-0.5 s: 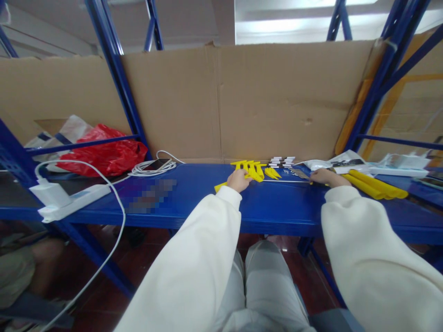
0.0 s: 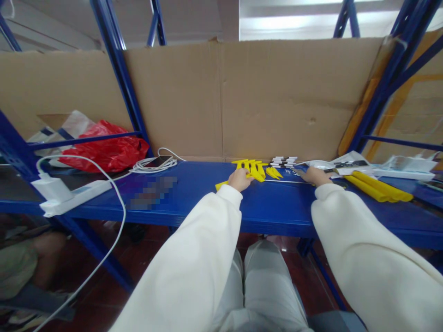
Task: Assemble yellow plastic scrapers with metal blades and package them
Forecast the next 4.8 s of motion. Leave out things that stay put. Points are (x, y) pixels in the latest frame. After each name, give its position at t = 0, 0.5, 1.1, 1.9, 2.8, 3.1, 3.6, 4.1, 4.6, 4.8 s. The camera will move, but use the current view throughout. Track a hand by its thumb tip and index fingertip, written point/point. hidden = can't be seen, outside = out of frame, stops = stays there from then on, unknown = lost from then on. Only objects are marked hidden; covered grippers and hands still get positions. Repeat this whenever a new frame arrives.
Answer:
metal scraper blade: (299, 172) (300, 172) (301, 172) (262, 171) (260, 172) (261, 172) stops
left hand: (252, 178)/(250, 174) (252, 178)/(250, 176) (252, 178)/(250, 175) (251, 176)/(249, 172) (254, 178)/(253, 173) (254, 179)/(254, 174) (254, 179)/(259, 169) (253, 178)/(261, 171) stops

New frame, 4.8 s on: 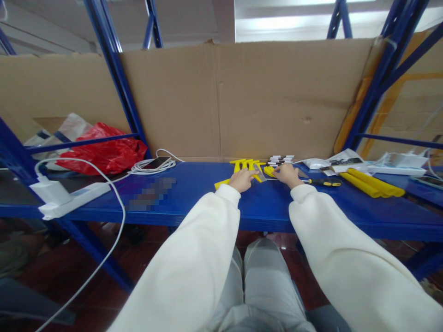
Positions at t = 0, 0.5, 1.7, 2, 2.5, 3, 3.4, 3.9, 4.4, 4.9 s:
yellow plastic clamp plate: (273, 172) (272, 172) (292, 166) (293, 160) (271, 162) (260, 172) (259, 172) (257, 172) (259, 172) (262, 176)
left hand: (251, 177)/(258, 172) (251, 177)/(258, 172) (251, 177)/(258, 171) (251, 176)/(258, 171) (251, 178)/(254, 164) (252, 179)/(253, 162) (252, 179)/(253, 162) (252, 178)/(254, 162) (252, 177)/(257, 171) (254, 179)/(261, 175)
right hand: (273, 173)/(272, 174) (275, 173)/(276, 173) (288, 163)/(293, 156) (289, 163)/(293, 160) (269, 161)/(274, 161) (255, 168)/(263, 169) (256, 170)/(261, 170) (252, 172)/(261, 172) (283, 164)/(284, 162) (286, 175)/(285, 170)

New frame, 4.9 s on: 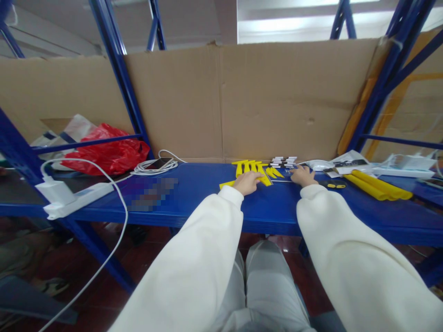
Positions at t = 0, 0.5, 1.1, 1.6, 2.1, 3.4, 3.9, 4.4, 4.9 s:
yellow plastic scraper handle: (256, 181) (259, 182) (258, 182) (259, 182) (259, 180) (255, 162) (244, 183) (246, 189) (246, 190)
yellow plastic clamp plate: (264, 177) (267, 179) (267, 179) (267, 180) (268, 177) (260, 155) hidden hidden hidden
left hand: (257, 180)/(263, 176) (259, 181)/(266, 179) (259, 182)/(266, 180) (261, 183)/(267, 181) (259, 180)/(266, 178) (253, 165)/(254, 147) (246, 167)/(245, 164) (255, 177)/(256, 173) (256, 177)/(257, 174)
right hand: (288, 176)/(288, 172) (290, 174)/(287, 174) (268, 169)/(269, 171) (265, 172)/(267, 174) (264, 169)/(266, 171) unknown

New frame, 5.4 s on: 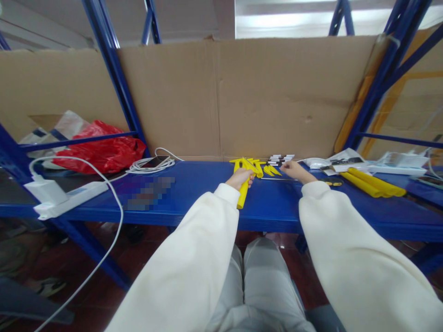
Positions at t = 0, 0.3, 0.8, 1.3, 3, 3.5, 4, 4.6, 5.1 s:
black and yellow screwdriver: (311, 182) (311, 182) (311, 182) (311, 182) (313, 177) (329, 148) (327, 134) (314, 141) (312, 141)

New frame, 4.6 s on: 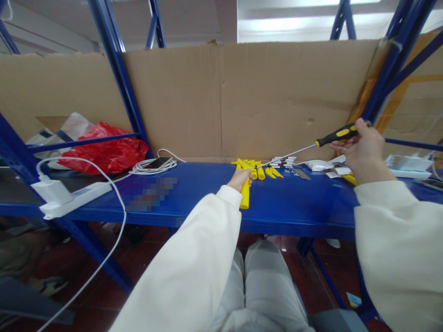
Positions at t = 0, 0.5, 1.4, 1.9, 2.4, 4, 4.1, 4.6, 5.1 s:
black and yellow screwdriver: (316, 144) (315, 144) (313, 145) (315, 145) (314, 144) (311, 148) (311, 148) (306, 143) (303, 142)
right hand: (355, 124)/(356, 127) (354, 126)/(355, 127) (349, 126)/(352, 128) (352, 127)/(354, 128) (353, 128)/(353, 129) (347, 129)/(351, 133) (346, 128)/(350, 133) (338, 118)/(339, 123) (338, 122)/(336, 125)

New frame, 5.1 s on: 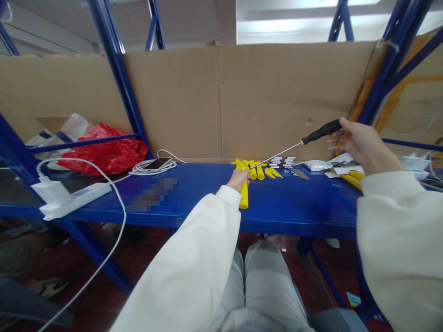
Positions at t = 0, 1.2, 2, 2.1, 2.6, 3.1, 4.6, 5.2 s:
black and yellow screwdriver: (302, 142) (292, 164) stops
left hand: (252, 171)/(248, 168) (245, 173)/(245, 170) stops
right hand: (336, 122)/(335, 126) (324, 159)/(322, 161) (321, 152)/(323, 160) (321, 153)/(324, 161) (321, 152)/(324, 160) (323, 155)/(327, 162) (322, 152)/(325, 160) (320, 157)/(324, 161)

